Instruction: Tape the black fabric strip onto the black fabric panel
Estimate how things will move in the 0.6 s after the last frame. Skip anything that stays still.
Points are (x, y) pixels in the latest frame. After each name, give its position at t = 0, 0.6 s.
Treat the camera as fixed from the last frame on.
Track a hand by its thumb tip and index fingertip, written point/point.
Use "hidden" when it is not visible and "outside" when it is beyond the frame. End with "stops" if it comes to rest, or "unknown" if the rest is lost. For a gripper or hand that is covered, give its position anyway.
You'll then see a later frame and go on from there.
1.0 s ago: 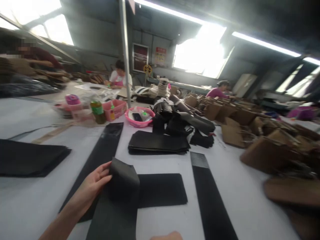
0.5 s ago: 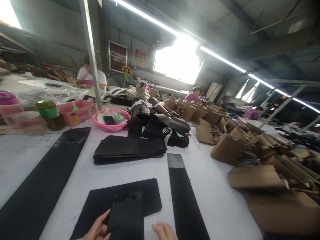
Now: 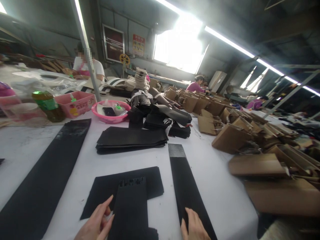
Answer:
black fabric strip with wide glued end: (130, 210) (128, 227)
black fabric strip with narrow glued edge: (189, 192) (193, 207)

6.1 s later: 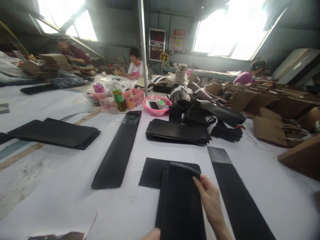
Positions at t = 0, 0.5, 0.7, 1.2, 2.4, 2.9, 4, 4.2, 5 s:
black fabric strip with narrow glued edge: (181, 207) (174, 200) (174, 198) stops
right hand: (195, 179)/(195, 181) (187, 181)/(188, 187) (187, 182)/(187, 187) (187, 179)/(187, 184) (186, 176)/(188, 184) stops

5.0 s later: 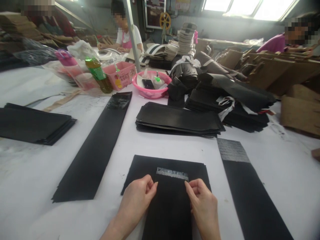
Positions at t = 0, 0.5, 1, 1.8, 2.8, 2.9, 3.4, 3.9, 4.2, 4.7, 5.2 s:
black fabric strip with narrow glued edge: (169, 212) (169, 214) (169, 219) (168, 223) (166, 227) stops
left hand: (155, 182)/(150, 193) (155, 183)/(150, 193) (153, 183)/(158, 179) (159, 186)/(168, 177) (159, 179)/(167, 170) (159, 179)/(168, 172) (165, 179)/(169, 177) (165, 180)/(170, 178) (166, 181)/(171, 177) (167, 182)/(174, 176) (166, 182)/(176, 175)
right hand: (187, 181)/(189, 190) (186, 181)/(189, 190) (188, 183)/(191, 188) (183, 197)/(177, 185) (178, 177)/(177, 174) (178, 177)/(177, 174) (176, 177)/(174, 178) (177, 178)/(173, 178) (177, 179)/(173, 178) (182, 179)/(177, 179) (184, 181)/(180, 179)

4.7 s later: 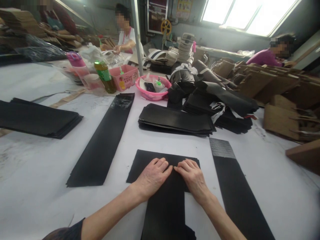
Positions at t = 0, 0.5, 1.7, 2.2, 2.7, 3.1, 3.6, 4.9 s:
left hand: (166, 172)/(172, 167) (166, 172)/(173, 166) (167, 173)/(179, 168) (168, 172)/(180, 168) (161, 167)/(166, 166) (159, 168)/(163, 167) (158, 167)/(162, 166) (154, 168)/(163, 164)
right hand: (178, 169)/(174, 170) (180, 171)/(177, 170) (186, 173)/(182, 171) (190, 167)/(186, 161) (176, 171)/(169, 165) (174, 171)/(166, 165) stops

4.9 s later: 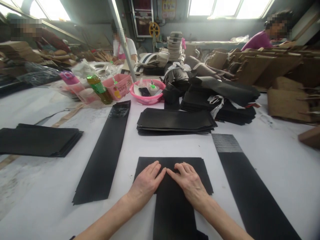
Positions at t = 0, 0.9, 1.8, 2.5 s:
black fabric strip with wide glued end: hidden (174, 170) (171, 178) (181, 195)
black fabric strip with narrow glued edge: (174, 209) (175, 207) (171, 223) outside
left hand: (157, 174)/(165, 168) (153, 176)/(163, 169) (167, 177)/(166, 177) (173, 195)/(171, 200)
right hand: (177, 174)/(168, 169) (194, 178)/(185, 173) (178, 176)/(179, 179) (190, 197)/(196, 200)

